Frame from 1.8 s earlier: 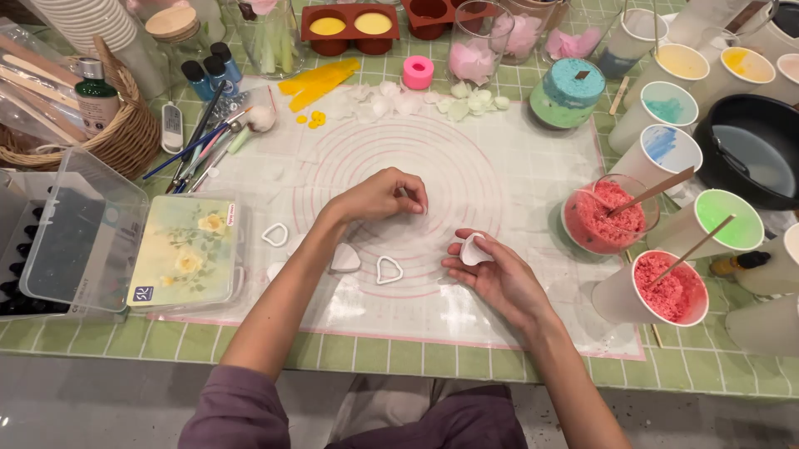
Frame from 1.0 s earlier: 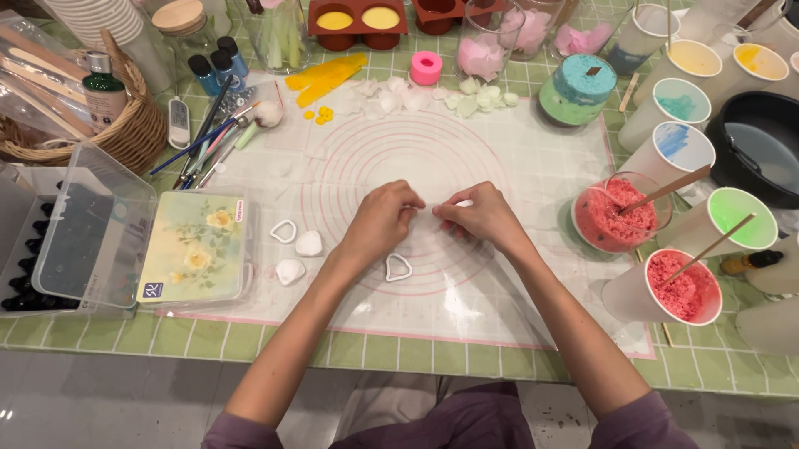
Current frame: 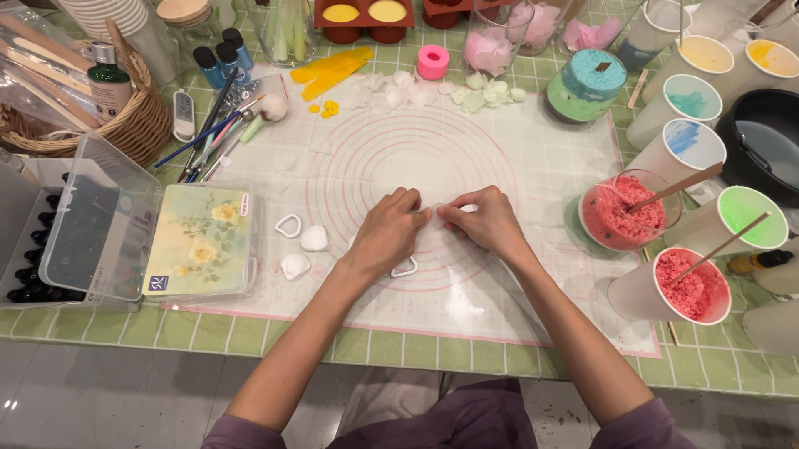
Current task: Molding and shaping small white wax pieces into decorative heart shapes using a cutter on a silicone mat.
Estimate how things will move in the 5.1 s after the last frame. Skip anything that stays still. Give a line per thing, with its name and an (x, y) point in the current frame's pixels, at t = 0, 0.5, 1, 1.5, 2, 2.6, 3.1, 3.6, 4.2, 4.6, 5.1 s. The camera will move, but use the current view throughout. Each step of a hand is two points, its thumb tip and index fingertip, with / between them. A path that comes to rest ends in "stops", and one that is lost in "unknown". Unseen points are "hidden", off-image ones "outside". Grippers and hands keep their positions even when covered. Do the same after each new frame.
white concave petal mold half: (468, 208) (472, 211) (503, 207) (508, 250) (489, 254) (503, 246) (508, 250) (511, 255) (502, 256) (505, 255) (510, 251)
larger white heart-shaped cutter: (404, 266) (404, 266) (404, 266) (404, 266) (404, 266) (404, 266) (404, 266) (404, 266) (408, 269) (410, 271) (509, 259)
thin translucent white wax petal: (434, 213) (437, 214) (460, 210) (467, 227) (487, 256) (501, 247) (507, 251) (510, 257) (501, 256) (505, 255) (510, 252)
left hand: (424, 219)/(428, 218) (427, 217)/(427, 218) (422, 222)/(429, 218) (461, 212)/(462, 209) (484, 252)/(482, 250) (494, 238)/(493, 238) (503, 247)/(497, 247) (503, 256)/(498, 254) (475, 244)/(473, 232) (409, 293)/(420, 260) (526, 279)/(510, 227)
right hand: (441, 210)/(445, 218) (445, 211)/(448, 220) (470, 203)/(470, 210) (505, 220)/(480, 214) (506, 242)/(473, 240) (519, 256)/(498, 222) (518, 259)/(504, 229) (518, 253)/(511, 236) (513, 255)/(503, 239) (531, 245)/(506, 235) (535, 246)/(507, 227)

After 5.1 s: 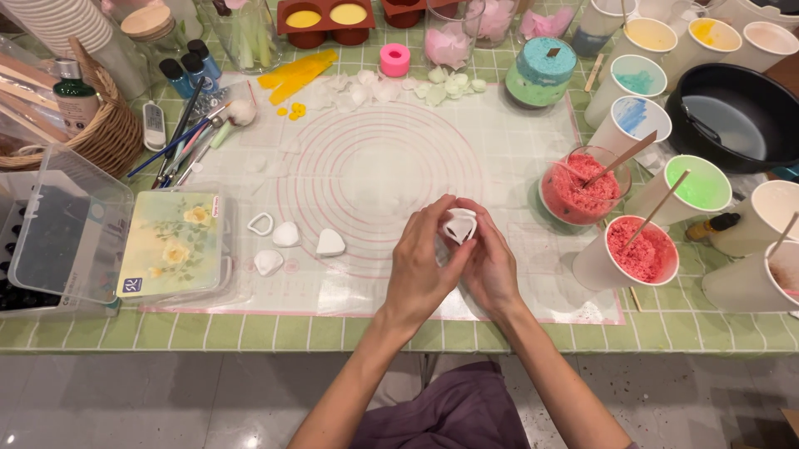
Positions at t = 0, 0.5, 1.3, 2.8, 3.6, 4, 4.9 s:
white concave petal mold half: (461, 223) (463, 223) (446, 228) (451, 222) (454, 212) (454, 209) (444, 209)
white convex petal mold half: (330, 242) (330, 242) (333, 244) (460, 223) (452, 209) (453, 204) (446, 203)
larger white heart-shaped cutter: (458, 229) (432, 232) (357, 268) stops
left hand: (470, 243)/(450, 196) (438, 246)/(427, 204) (328, 260)/(340, 230) (455, 246)/(440, 187) (449, 206)/(452, 196) (455, 208)/(452, 190) (446, 211)/(450, 187)
right hand: (482, 217)/(457, 202) (486, 215)/(461, 199) (468, 222)/(444, 205) (466, 223)/(449, 199) (461, 207)/(444, 200) (458, 210)/(444, 192) (452, 212)/(430, 193)

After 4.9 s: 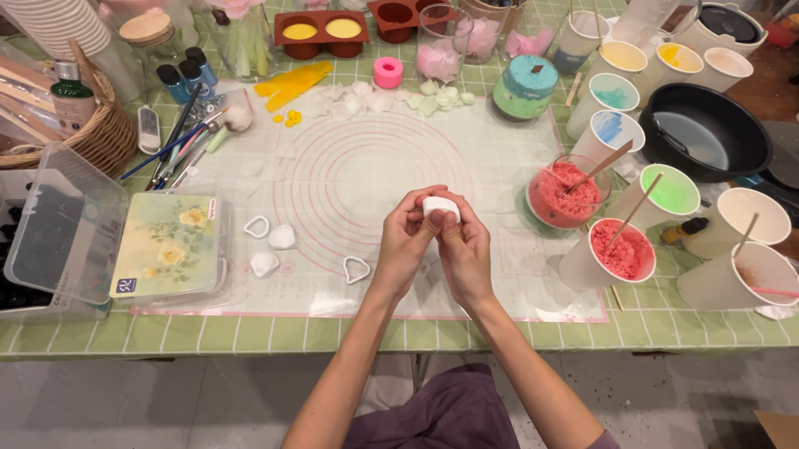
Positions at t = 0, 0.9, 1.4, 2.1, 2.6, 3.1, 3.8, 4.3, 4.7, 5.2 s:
white concave petal mold half: (441, 211) (432, 219) (440, 223) (450, 229) (448, 229) (434, 229) (449, 214) (491, 205) (515, 211) hidden
white convex petal mold half: (441, 207) (426, 218) (404, 212) (419, 237) (418, 240) (393, 235) hidden hidden (315, 232) (315, 232)
larger white heart-shaped cutter: (356, 269) (356, 269) (356, 269) (356, 269) (356, 269) (356, 269) (356, 269) (356, 269) (381, 238) (461, 186)
thin translucent white wax petal: hidden hidden (439, 223) (448, 229) (443, 231) (417, 244) hidden hidden hidden hidden
left hand: (444, 211)/(446, 191) (419, 198)/(420, 182) (397, 204)/(410, 190) (436, 230)/(443, 211) (444, 247)/(436, 234) (417, 237)/(413, 232) (306, 152)/(295, 152) (336, 254)/(342, 232) (384, 252)/(391, 226) (458, 194)/(465, 175)
right hand: (449, 213)/(428, 197) (438, 221)/(424, 196) (455, 227)/(438, 209) (456, 231)/(443, 222) (455, 235)/(448, 223) (444, 234)/(432, 217) (468, 215)/(445, 200) (505, 207)/(488, 187) (533, 198)/(508, 196) (485, 204)/(478, 181)

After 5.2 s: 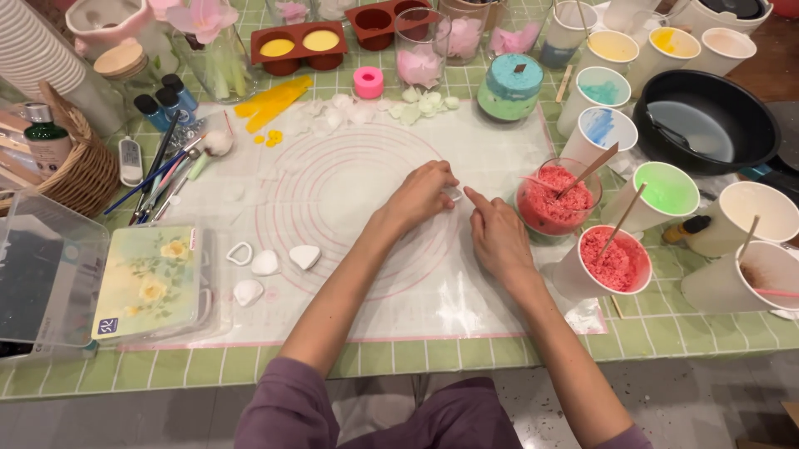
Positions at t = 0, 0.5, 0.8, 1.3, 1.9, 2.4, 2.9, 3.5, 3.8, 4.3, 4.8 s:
larger white heart-shaped cutter: (453, 195) (454, 195) (456, 193) (457, 191) (457, 188) (454, 185) (440, 173) (437, 176) (439, 175) (411, 172) (411, 179)
left hand: (449, 204)/(454, 184) (449, 206)/(455, 191) (445, 200)/(456, 198) (446, 196)/(451, 195) (457, 206)/(451, 184) (455, 201)/(451, 182) (440, 190)/(442, 174) (443, 190)/(441, 172) (444, 184)/(445, 167) (422, 169)/(426, 153) (424, 177)/(417, 153)
right hand: (476, 215)/(468, 191) (466, 206)/(463, 204) (466, 200)/(463, 206) (466, 206)/(461, 203) (473, 219)/(465, 210) (476, 220)/(467, 205) (465, 222)/(464, 205) (445, 195)/(450, 191) (445, 193)/(447, 194) (442, 185)/(447, 185) (448, 182)/(450, 192)

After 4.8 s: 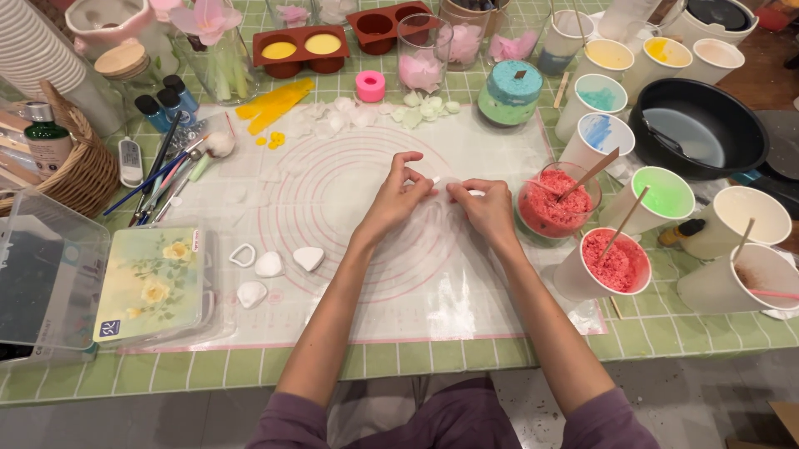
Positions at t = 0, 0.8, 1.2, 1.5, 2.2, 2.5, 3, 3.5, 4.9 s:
white concave petal mold half: (476, 192) (449, 249) (438, 226) (434, 208) (429, 208) (427, 210) (424, 214) (422, 215) (443, 209)
white convex petal mold half: (308, 258) (308, 258) (308, 258) (308, 258) (308, 258) (308, 258) (308, 258) (307, 255) (444, 203)
larger white heart-shaped cutter: (415, 183) (367, 294) stops
thin translucent white wax petal: (443, 186) (409, 239) (404, 212) (426, 206) (426, 208) (423, 209) (422, 215) (422, 215) hidden
left hand: (428, 181)/(420, 157) (388, 256)/(387, 240) (396, 208)/(396, 207) (414, 207)/(418, 209) (414, 205)/(414, 202) (414, 206)/(410, 207) (409, 207)/(401, 204) (308, 272)/(307, 251) (451, 216)/(449, 190)
right hand: (451, 186)/(453, 197) (427, 240)/(419, 244) (450, 205)/(424, 206) (453, 206)/(437, 183) (441, 215)/(423, 190) (440, 209)/(421, 194) (427, 220)/(418, 199) (438, 212)/(419, 197) (448, 208)/(435, 191)

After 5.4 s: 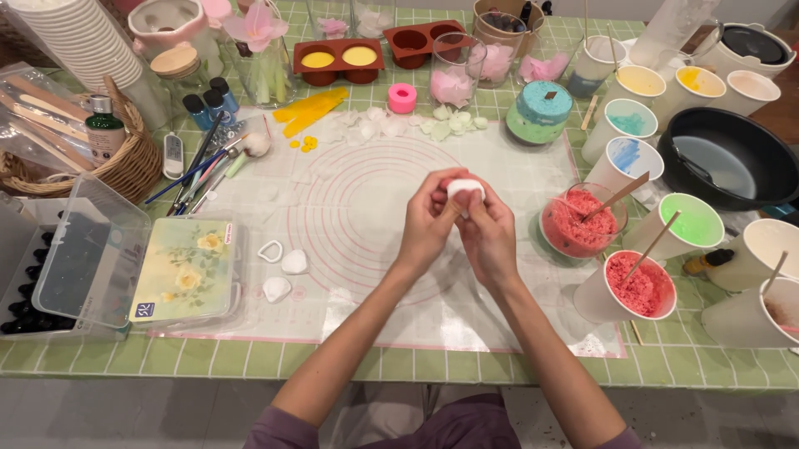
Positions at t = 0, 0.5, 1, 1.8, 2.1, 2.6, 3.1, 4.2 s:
white convex petal mold half: (464, 188) (462, 179) (454, 185) (463, 174) (465, 181) (455, 185) (456, 192) (434, 203)
left hand: (465, 193)/(466, 177) (461, 178)/(463, 170) (451, 182)/(455, 178) (459, 182)/(466, 168) (467, 190)/(457, 179) (463, 192)/(458, 187) (441, 177)/(463, 193) (457, 203)/(460, 189)
right hand: (476, 190)/(458, 178) (471, 179)/(459, 167) (463, 180)/(449, 175) (467, 188)/(473, 153) (471, 193)/(477, 153) (472, 187)/(456, 174) (457, 209)/(464, 175) (473, 215)/(461, 201)

